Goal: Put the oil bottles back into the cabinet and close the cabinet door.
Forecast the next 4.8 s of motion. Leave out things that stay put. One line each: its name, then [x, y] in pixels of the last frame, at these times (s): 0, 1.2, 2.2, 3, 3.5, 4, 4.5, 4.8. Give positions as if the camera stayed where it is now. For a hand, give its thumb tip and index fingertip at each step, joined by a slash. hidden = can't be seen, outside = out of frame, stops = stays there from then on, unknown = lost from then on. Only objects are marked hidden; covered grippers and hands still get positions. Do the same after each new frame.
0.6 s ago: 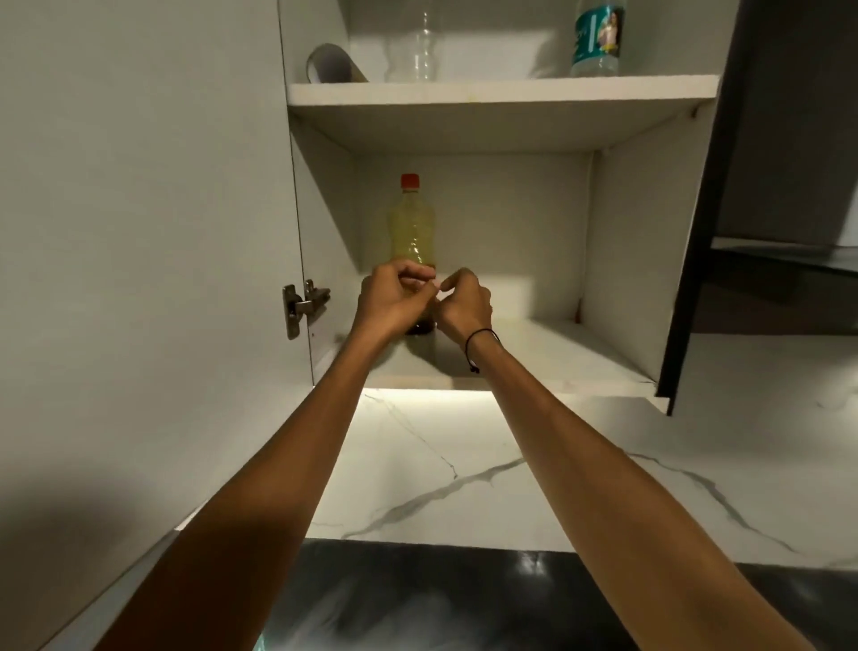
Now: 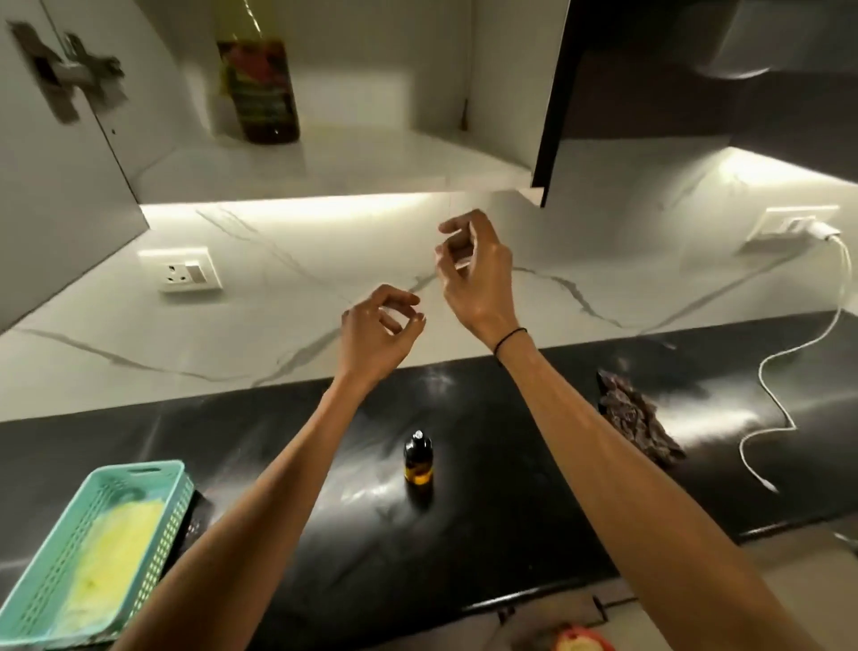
small dark oil bottle with black cap: [418, 459] [420, 446] [431, 32] [390, 61] [395, 70] [347, 14] stops
brown cabinet door with white inner side: [54, 174] [54, 174] [54, 174] [54, 174] [54, 174] [54, 174] hidden outside
left hand: [421, 317]/[417, 305] [369, 475]/[370, 462] [403, 306]/[399, 295] [345, 188]/[343, 195] [298, 181]/[318, 209] [13, 364]/[113, 340] unknown
right hand: [441, 246]/[448, 230] [404, 467]/[421, 440] [403, 84]/[432, 29] [365, 96]/[396, 85] [355, 103]/[401, 110] outside/[239, 13] unknown

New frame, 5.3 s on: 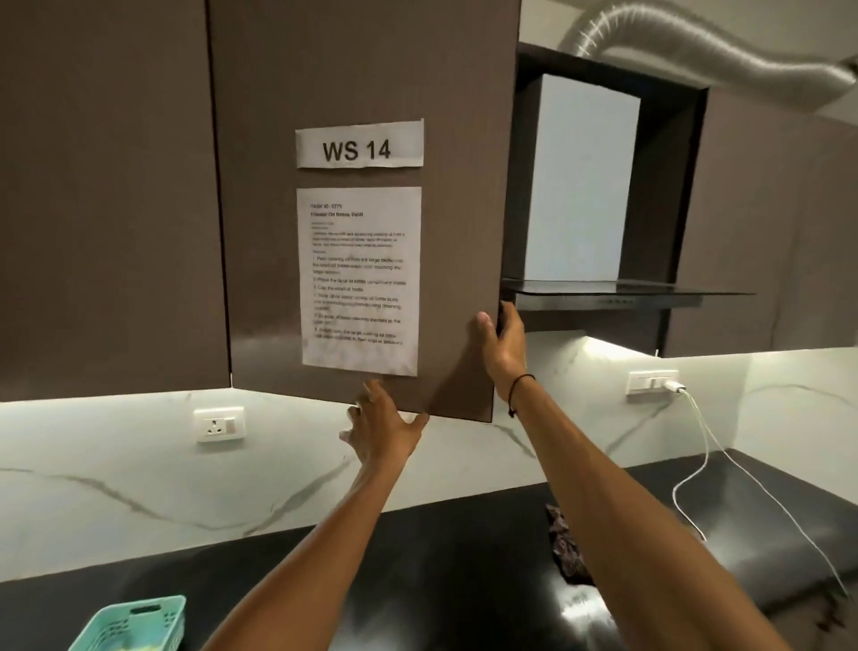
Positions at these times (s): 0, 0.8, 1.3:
left hand: [430, 413]/[380, 388] [372, 359]/[356, 339] [356, 348]/[341, 330]
right hand: [479, 312]/[492, 305] [460, 313]/[470, 320] [447, 334]/[469, 322]

